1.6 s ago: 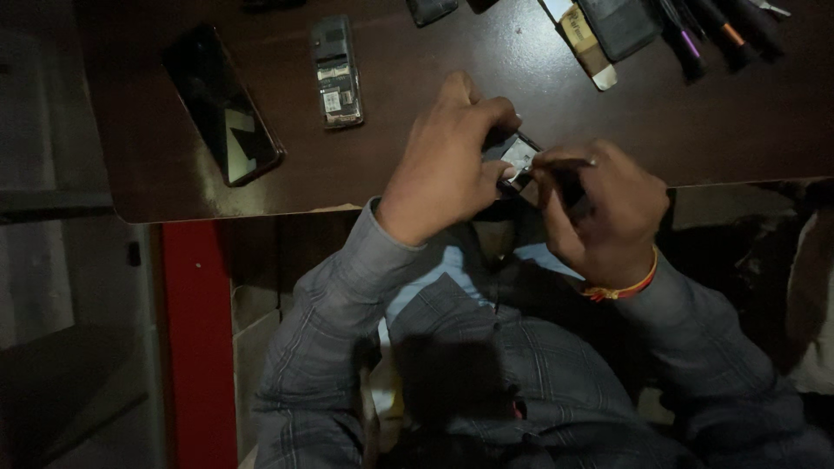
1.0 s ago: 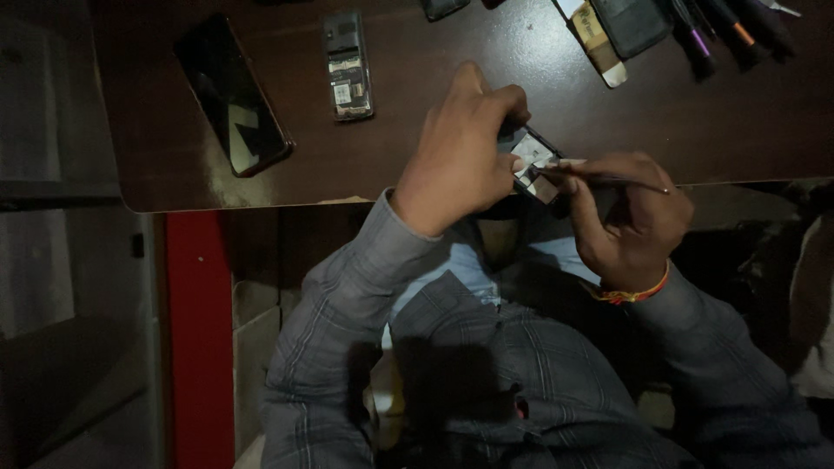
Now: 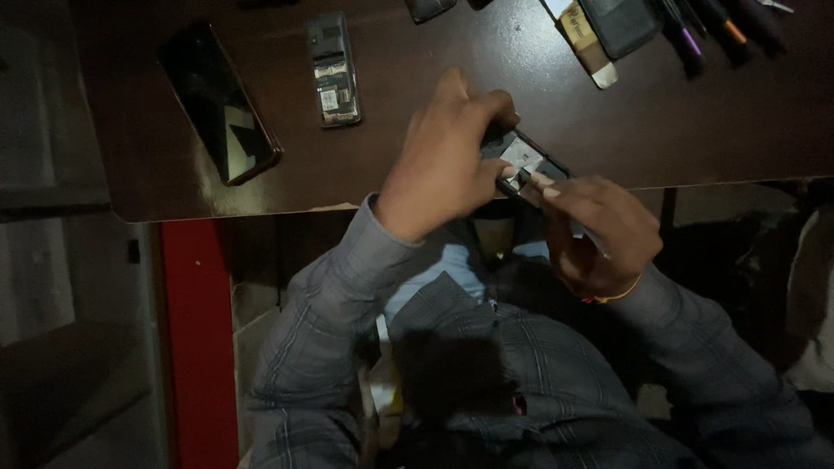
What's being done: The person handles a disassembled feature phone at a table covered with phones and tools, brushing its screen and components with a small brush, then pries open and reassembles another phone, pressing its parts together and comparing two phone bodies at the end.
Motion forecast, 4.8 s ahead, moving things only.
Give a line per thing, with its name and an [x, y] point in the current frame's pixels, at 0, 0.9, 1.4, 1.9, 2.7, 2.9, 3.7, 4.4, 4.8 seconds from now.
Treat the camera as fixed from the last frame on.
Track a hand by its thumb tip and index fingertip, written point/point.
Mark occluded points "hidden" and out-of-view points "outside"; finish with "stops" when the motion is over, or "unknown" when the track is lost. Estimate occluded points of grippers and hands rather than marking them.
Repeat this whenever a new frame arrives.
metal tweezers: [568, 215] [615, 200] [604, 184] [609, 178] [611, 183] [609, 188] [607, 188] [592, 212] [600, 202]
left hand: [507, 168]/[508, 115] [506, 159]/[512, 107] [508, 160]/[514, 105] [507, 159]/[515, 111] [527, 166]/[512, 114] [529, 168]/[512, 114] [519, 159]/[507, 117] [521, 161]/[513, 117] [526, 165]/[512, 118]
right hand: [551, 197]/[553, 190] [580, 179]/[587, 170] [577, 174]/[582, 163] [580, 174]/[592, 165] [579, 174]/[587, 168] [574, 176]/[583, 167] [569, 184]/[579, 169] [561, 195]/[565, 183] [575, 191]/[574, 174]

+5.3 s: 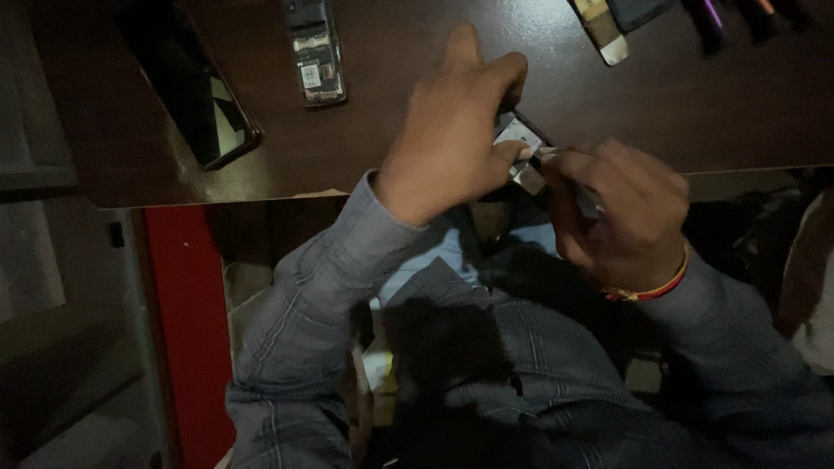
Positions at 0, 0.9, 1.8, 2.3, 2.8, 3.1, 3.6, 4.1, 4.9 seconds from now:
black feature phone: [521, 146] [523, 148] [526, 144] [532, 135] [512, 113] stops
metal tweezers: [580, 186] [627, 160] [642, 171] [667, 46] [664, 74] stops
black rounded phone back cover: [640, 9] [640, 9] [640, 9] [640, 9] [640, 9] [640, 9] [640, 9] [640, 9] outside
left hand: [526, 146]/[509, 96] [523, 143]/[507, 88] [523, 146]/[508, 90] [525, 123]/[531, 39] [512, 249]/[534, 251] [513, 194]/[527, 205] [495, 171]/[509, 161] [493, 169]/[515, 149] [517, 167]/[523, 158]
right hand: [547, 166]/[549, 154] [588, 152]/[593, 143] [598, 150]/[608, 143] [680, 83]/[686, 47] [709, 316]/[722, 306] outside [573, 253]/[598, 219] [517, 145]/[536, 110] outside

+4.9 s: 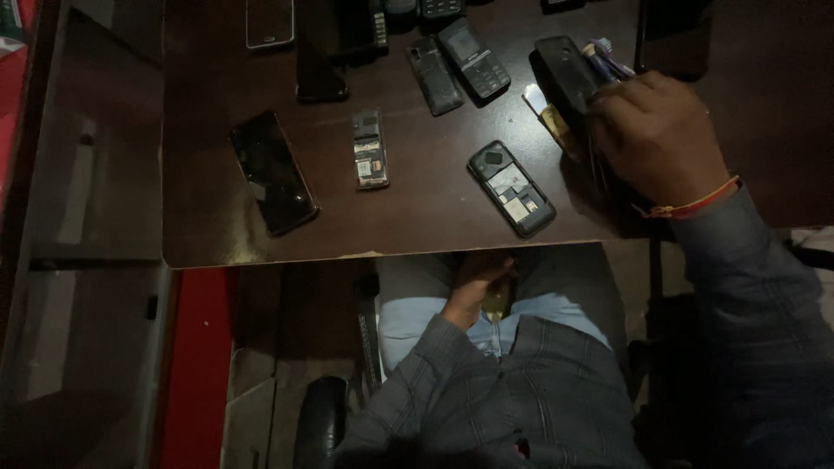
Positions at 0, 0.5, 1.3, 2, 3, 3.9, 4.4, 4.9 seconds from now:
black rounded phone back cover: [568, 78] [591, 68] [538, 187] [522, 192] [507, 189] [519, 185] stops
left hand: [515, 251]/[519, 245] [516, 250]/[521, 248] [515, 256]/[520, 249] [510, 256]/[519, 244] [534, 327]/[534, 302] [486, 194]/[491, 166] [481, 193]/[481, 169] [473, 197]/[476, 178]
right hand: [597, 119]/[601, 108] [603, 124]/[588, 107] [572, 211]/[589, 192] [520, 228]/[544, 189] [512, 227]/[518, 184] [558, 196]/[546, 172] [573, 195]/[554, 169] [583, 193]/[563, 174]

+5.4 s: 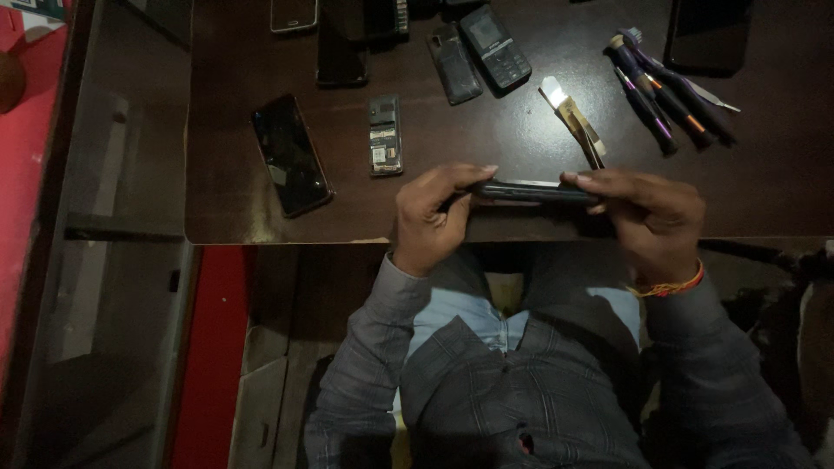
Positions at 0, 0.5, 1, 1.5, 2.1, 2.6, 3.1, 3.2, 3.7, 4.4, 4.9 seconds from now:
black feature phone: [532, 194] [523, 202] [533, 201] [538, 202] [555, 212] [561, 234] [551, 212] [547, 213] [537, 212] [484, 159] [399, 99]
black rounded phone back cover: [532, 186] [524, 191] [537, 191] [539, 197] [556, 201] [561, 223] [553, 196] [549, 196] [540, 188] hidden hidden
grey backless feature phone: [384, 135] [384, 135] [384, 135] [384, 135] [384, 135] [384, 135] [384, 135] [384, 135] [384, 135] [383, 136] [363, 165]
left hand: [466, 192]/[486, 169] [474, 202]/[493, 183] [508, 214]/[517, 187] [517, 208]/[516, 185] [503, 216]/[512, 192] [526, 237]/[530, 217] [511, 213]/[508, 185] [511, 210]/[508, 186] [512, 213]/[503, 178] [400, 152]/[361, 149] [364, 182]/[346, 164]
right hand: [606, 186]/[587, 181] [543, 209]/[550, 182] [554, 206]/[563, 194] [561, 205]/[559, 185] [600, 214]/[596, 191] [602, 238]/[608, 216] [593, 225]/[593, 184] [589, 223]/[588, 189] [575, 226]/[579, 178] [507, 183]/[505, 162] [429, 130]/[419, 122]

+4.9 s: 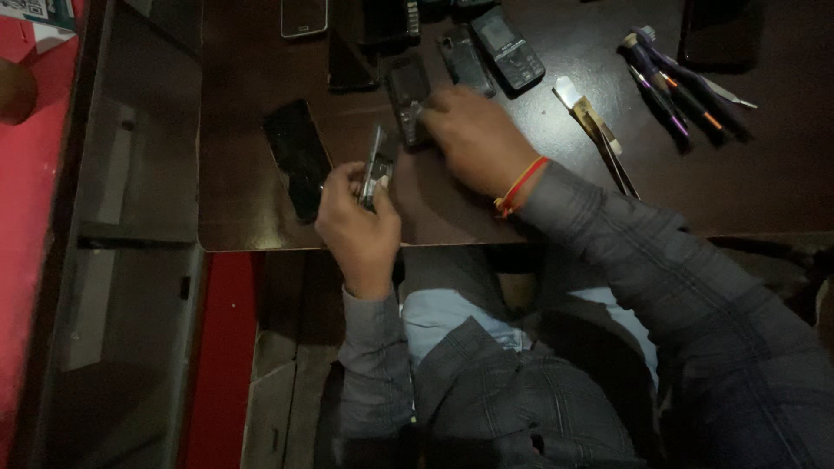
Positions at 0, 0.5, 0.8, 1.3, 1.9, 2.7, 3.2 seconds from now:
grey backless feature phone: [378, 168] [407, 186] [443, 176] [506, 191] [514, 193] stops
dark phone back cover with inner sticker: [464, 60] [453, 62] [474, 88] [578, 179] [575, 193] [582, 174] [570, 178]
left hand: [378, 186]/[361, 168] [407, 199]/[395, 189] [439, 193]/[432, 152] [486, 213]/[494, 164] [504, 224]/[504, 170] stops
right hand: [443, 132]/[433, 125] [473, 97]/[479, 86] [500, 95]/[507, 91] [622, 181]/[632, 174] [601, 201]/[620, 179] [604, 207]/[612, 180] [585, 216]/[595, 192]

